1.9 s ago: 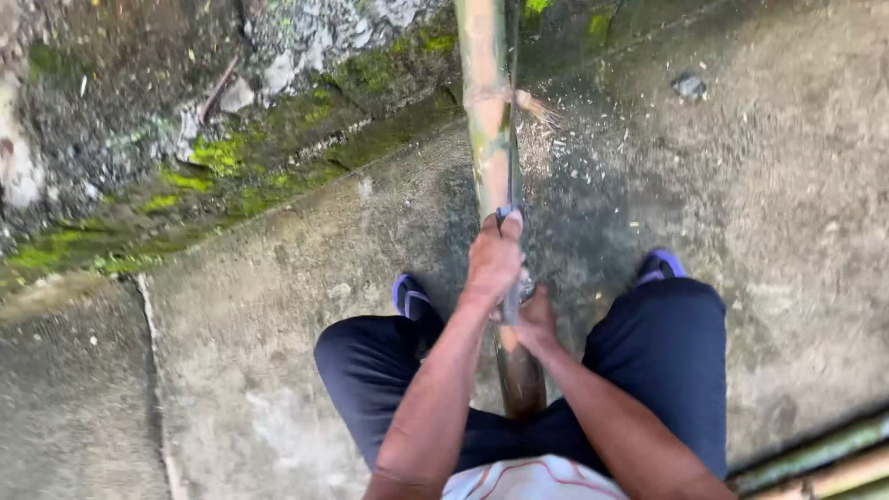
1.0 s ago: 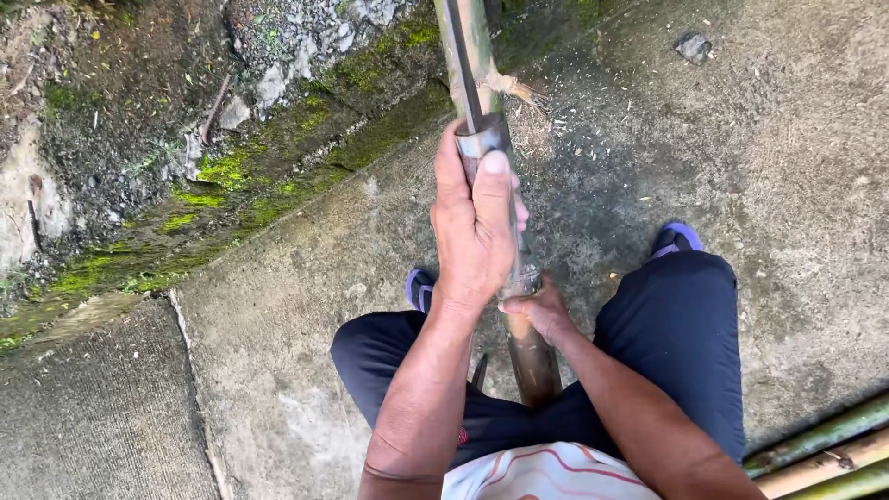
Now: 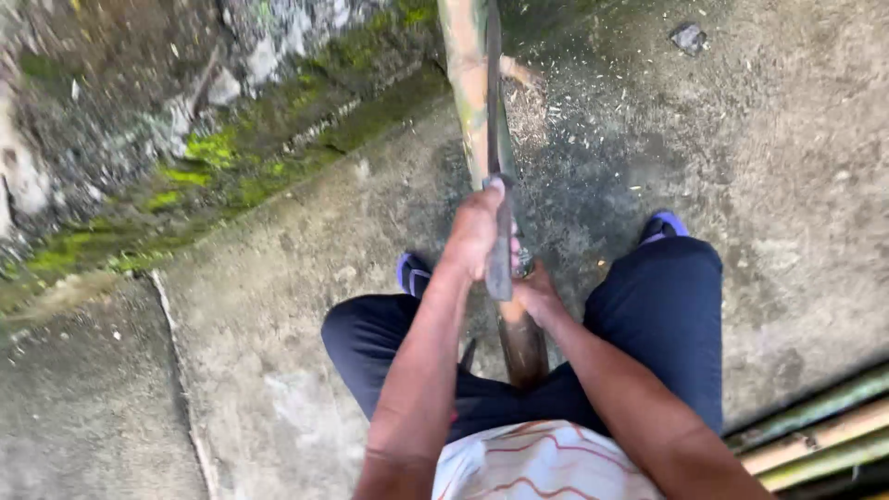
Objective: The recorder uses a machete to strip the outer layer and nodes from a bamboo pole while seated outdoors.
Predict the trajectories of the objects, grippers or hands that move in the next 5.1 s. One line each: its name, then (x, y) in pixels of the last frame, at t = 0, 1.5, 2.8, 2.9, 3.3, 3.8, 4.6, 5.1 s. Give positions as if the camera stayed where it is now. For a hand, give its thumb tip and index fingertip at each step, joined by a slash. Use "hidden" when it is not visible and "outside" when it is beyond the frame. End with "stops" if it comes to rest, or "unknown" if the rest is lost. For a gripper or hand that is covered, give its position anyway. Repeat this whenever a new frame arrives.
machete: (493, 132) (505, 148) (507, 125) (495, 90) (511, 152) (507, 144) (495, 130) (506, 158)
bamboo pole with branch stubs: (481, 139) (491, 145) (489, 144) (502, 133) (489, 153) (492, 143) (500, 140) (493, 152)
left hand: (493, 182)/(509, 209) (511, 194)/(511, 209) (514, 181)/(514, 197) (510, 154)/(513, 151) (514, 199)/(516, 221) (504, 199)/(500, 211) (498, 199)/(499, 214) (505, 212)/(498, 221)

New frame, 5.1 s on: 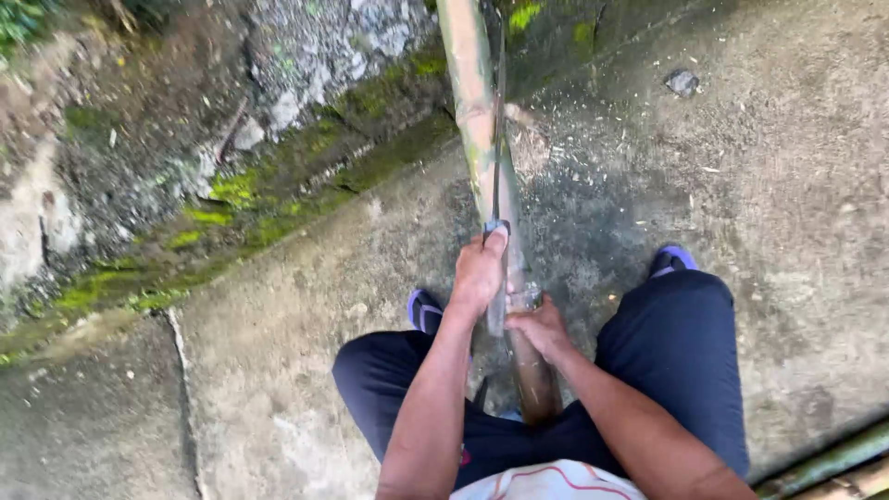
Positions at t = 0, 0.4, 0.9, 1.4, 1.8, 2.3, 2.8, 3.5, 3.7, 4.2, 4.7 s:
machete: (497, 174) (471, 129) (461, 98) (499, 113) (496, 175) (494, 174) (497, 139) (503, 177) (504, 154) (514, 171) (509, 179)
bamboo pole with branch stubs: (486, 169) (496, 157) (500, 162) (482, 147) (481, 176) (485, 167) (493, 153) (494, 163) (500, 166) stops
left hand: (498, 225)/(493, 235) (488, 194)/(494, 192) (487, 168)/(492, 163) (518, 177)/(517, 178) (506, 213)/(509, 231) (501, 217)/(488, 225) (508, 188)/(492, 185) (516, 223)/(510, 230) (511, 201)/(520, 213) (519, 229)/(526, 243) (523, 227)/(530, 233)

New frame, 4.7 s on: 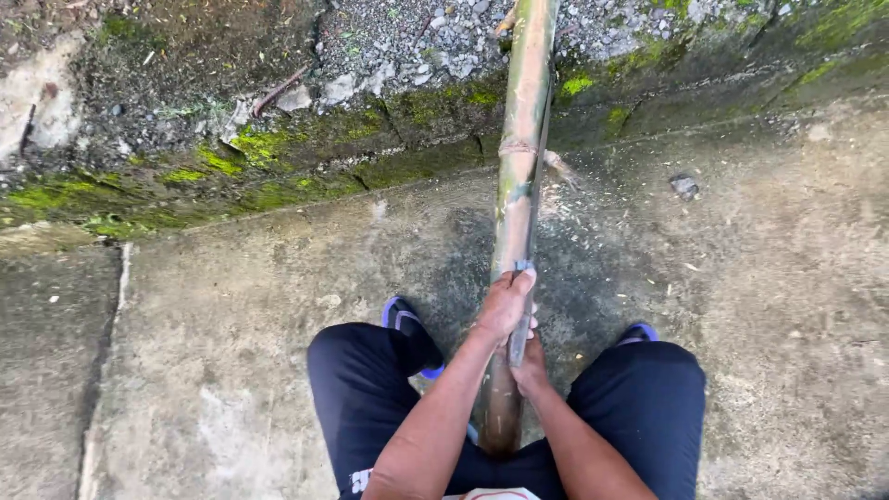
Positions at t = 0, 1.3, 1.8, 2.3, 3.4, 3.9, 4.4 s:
machete: (531, 225) (557, 100) (533, 189) (566, 81) (537, 197) (562, 139) (549, 139)
bamboo pole with branch stubs: (517, 208) (525, 167) (529, 167) (531, 167) (521, 207) (528, 187) (527, 175)
left hand: (533, 271)/(533, 278) (548, 208)/(550, 209) (529, 238)/(529, 252) (554, 198)/(558, 206) (540, 240)/(537, 254) (547, 221)/(540, 224) (549, 205)/(553, 222)

